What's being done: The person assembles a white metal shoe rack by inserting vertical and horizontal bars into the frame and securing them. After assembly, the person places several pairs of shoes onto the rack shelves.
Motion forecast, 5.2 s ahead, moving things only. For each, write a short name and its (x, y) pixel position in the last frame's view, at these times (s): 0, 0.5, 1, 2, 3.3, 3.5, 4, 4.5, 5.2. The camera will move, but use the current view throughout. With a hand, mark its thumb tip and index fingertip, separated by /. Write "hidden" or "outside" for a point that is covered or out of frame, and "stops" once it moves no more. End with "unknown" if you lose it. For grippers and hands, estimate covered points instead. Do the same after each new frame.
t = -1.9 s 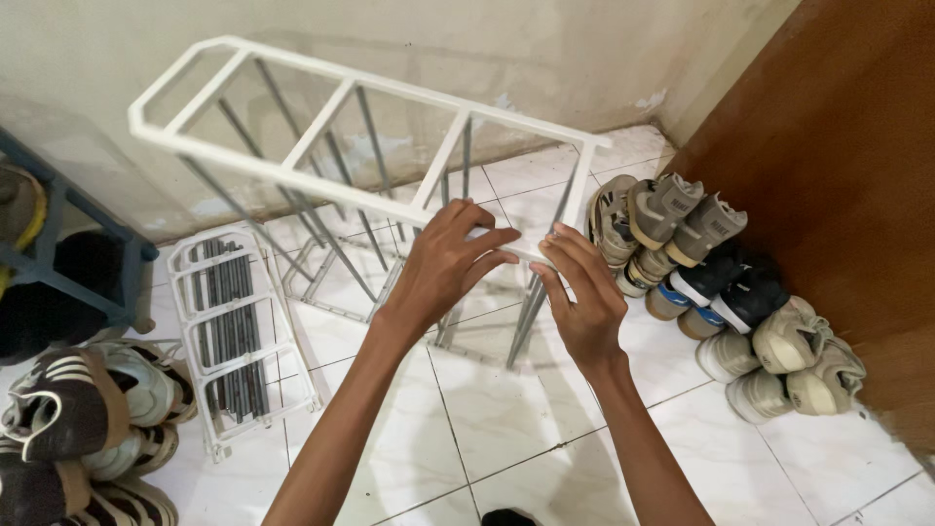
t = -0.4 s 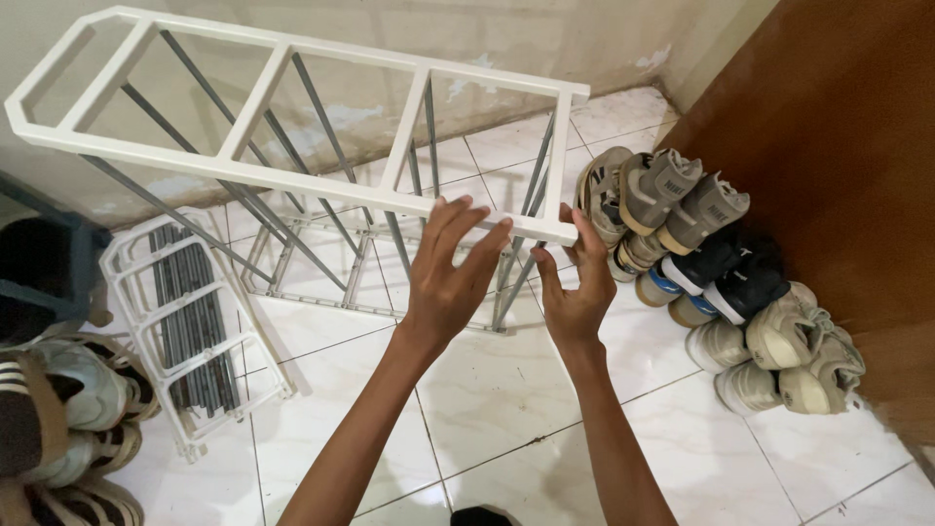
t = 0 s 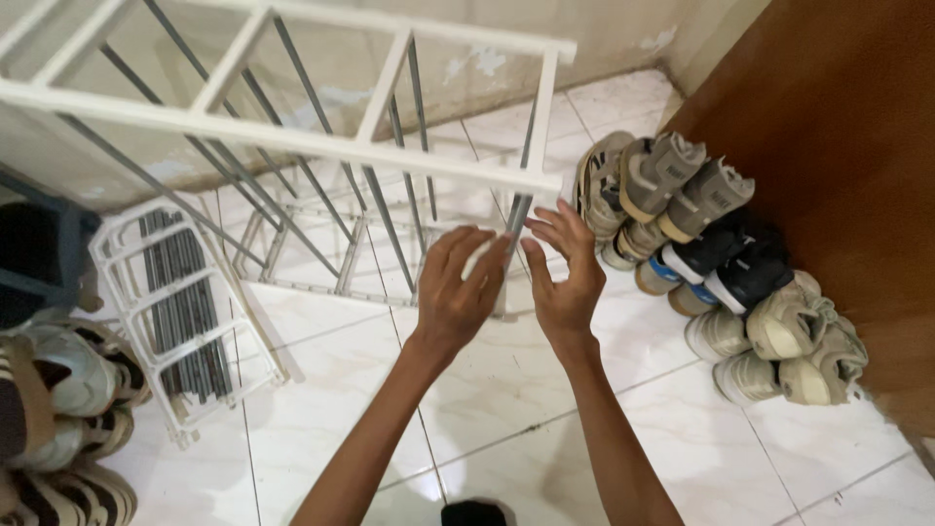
white shoe rack with gray rods: (321, 164) (321, 164) (367, 176) (381, 186) (378, 162) (387, 166) (386, 167) (389, 162) (384, 169)
left hand: (498, 253)/(505, 232) (485, 288)/(484, 266) (483, 321)/(485, 309) (483, 313)/(484, 309) (482, 284)/(477, 271) (491, 277)/(491, 274) stops
right hand: (524, 241)/(559, 201) (497, 272)/(501, 257) (490, 303)/(493, 301) (492, 301)/(494, 300) (494, 263)/(496, 258) (496, 266)/(496, 265) (495, 262)/(496, 261) (495, 270)/(500, 270) (491, 267)/(497, 269)

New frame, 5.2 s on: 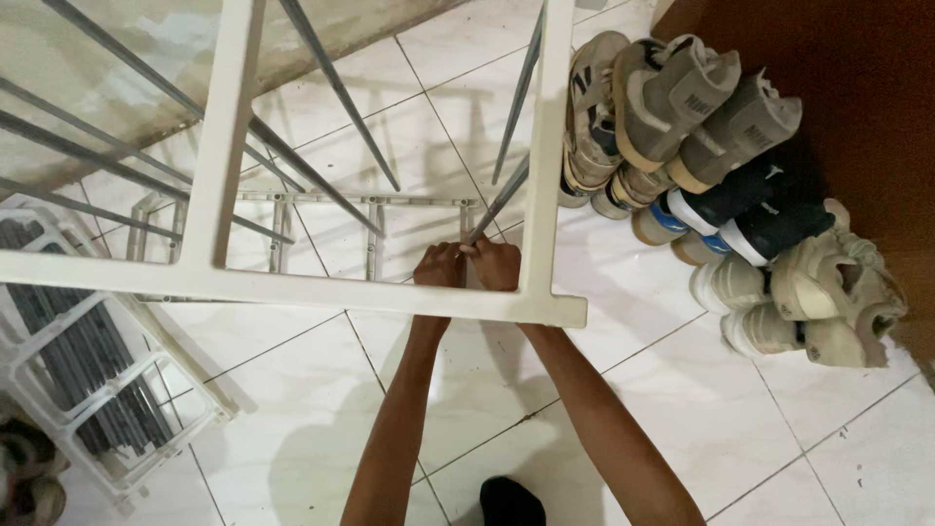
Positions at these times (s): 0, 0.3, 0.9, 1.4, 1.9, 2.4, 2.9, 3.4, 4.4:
white shoe rack with gray rods: (278, 183) (278, 176) (282, 174) (311, 181) (321, 183) (311, 198) (299, 213) (302, 218) (311, 226)
left hand: (461, 259)/(460, 258) (462, 263)/(461, 262) (470, 310)/(469, 305) (455, 344)/(450, 338) (496, 356)/(493, 343) (499, 288)/(478, 256) (497, 289)/(485, 252) (496, 280)/(487, 252) (482, 302)/(471, 281)
right hand: (464, 247)/(471, 246) (464, 247)/(475, 242) (472, 262)/(475, 263) (476, 300)/(477, 285) (516, 276)/(522, 277) (520, 248)/(517, 243) (499, 244)/(492, 237) (497, 246)/(494, 242) (483, 255)/(482, 249)

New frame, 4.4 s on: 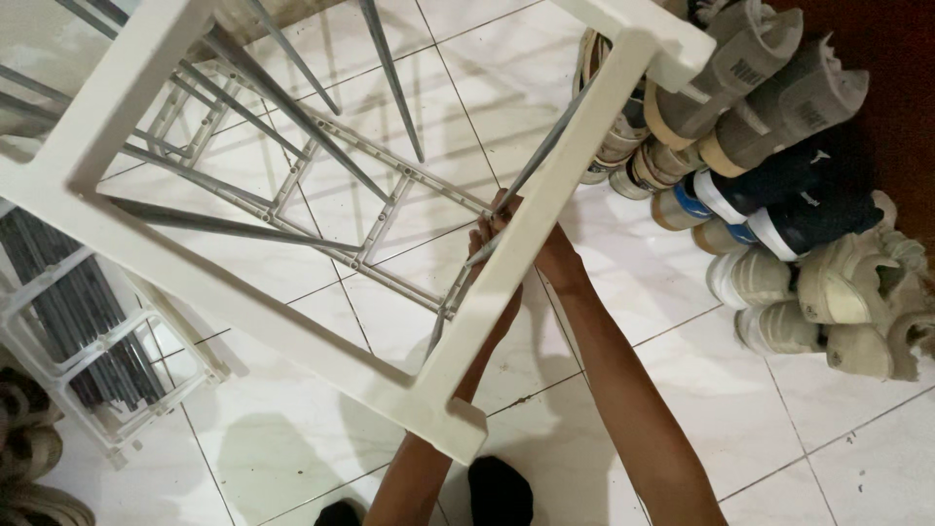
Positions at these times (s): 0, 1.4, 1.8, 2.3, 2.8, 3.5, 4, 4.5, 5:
left hand: (487, 276)/(478, 253) (483, 323)/(474, 303) (469, 342)/(460, 321) (483, 289)/(473, 270) (479, 329)/(469, 309) (481, 313)/(471, 293) (494, 273)/(483, 254) stops

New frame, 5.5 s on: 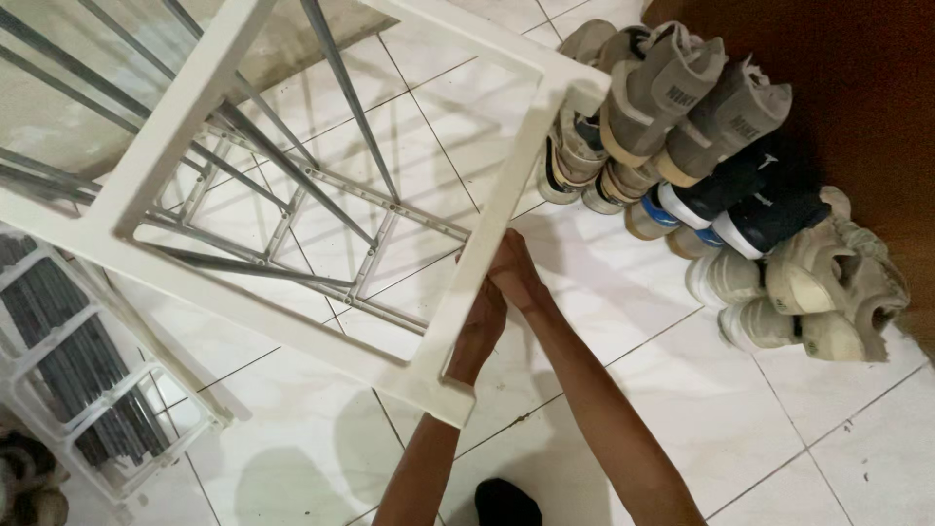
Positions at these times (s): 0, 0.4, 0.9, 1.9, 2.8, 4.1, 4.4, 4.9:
white shoe rack with gray rods: (285, 197) (275, 189) (257, 189) (195, 193) (203, 180) (192, 171) (205, 183) (181, 181)
left hand: (482, 286)/(466, 267) (485, 294)/(475, 259) (500, 290)/(482, 255) (562, 266)/(593, 151) (555, 198)/(573, 99) (558, 203)/(582, 92) (553, 210)/(581, 100) (552, 210)/(579, 91)
right hand: (468, 259)/(467, 253) (471, 240)/(473, 222) (484, 213)/(485, 211) (534, 207)/(541, 175) (534, 181)/(534, 170) (526, 204)/(525, 174) (546, 192)/(536, 181) (512, 204)/(533, 168)

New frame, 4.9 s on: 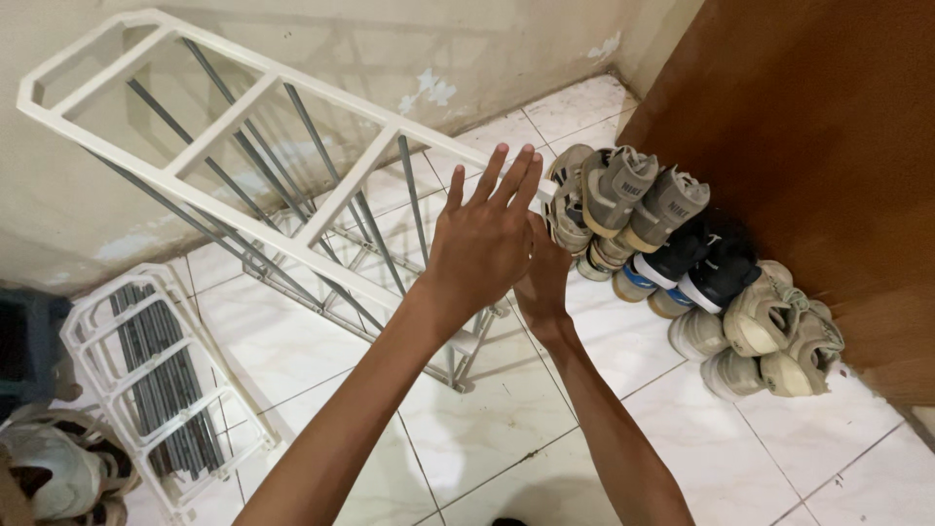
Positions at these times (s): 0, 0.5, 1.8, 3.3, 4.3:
white shoe rack with gray rods: (304, 207) (303, 216) (311, 219) (336, 234) (333, 235)
left hand: (524, 229)/(533, 158) (525, 221)/(533, 160) (529, 220)/(536, 157) (360, 302)/(349, 288) (418, 277)/(412, 268)
right hand: (503, 241)/(516, 217) (525, 246)/(515, 222) (489, 302)/(491, 302) (470, 342)/(475, 338) (485, 309)/(514, 282)

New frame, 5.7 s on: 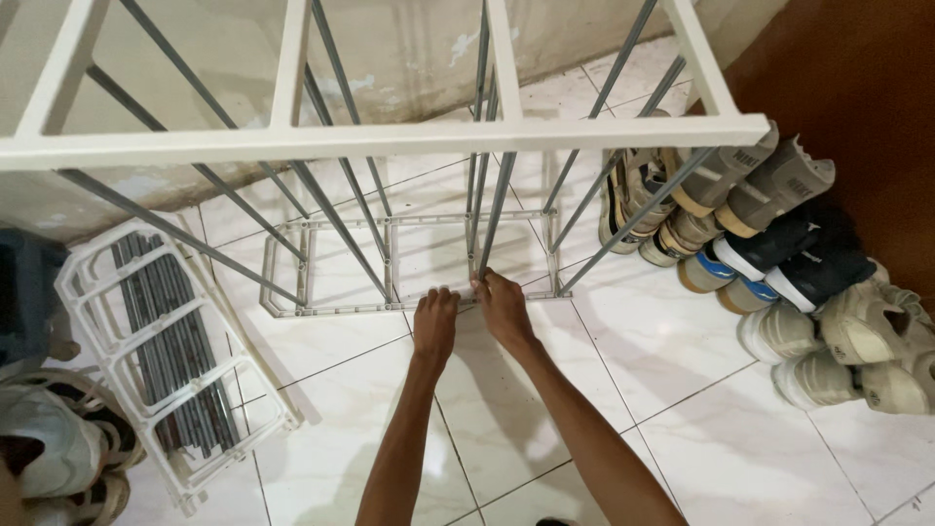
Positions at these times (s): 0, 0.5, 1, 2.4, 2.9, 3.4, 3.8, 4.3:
white shoe rack with gray rods: (402, 175) (414, 175) (408, 184) (417, 199) (421, 201) (422, 206) stops
left hand: (448, 309)/(455, 302) (453, 314)/(462, 304) (456, 319)/(464, 306) (453, 330)/(466, 314) (454, 330)/(466, 315) (464, 321)/(470, 308) (480, 311)/(478, 307) (479, 313)/(477, 306)
right hand: (476, 281)/(474, 282) (479, 280)/(483, 282) (481, 287)/(484, 286) (480, 304)/(483, 300) stops

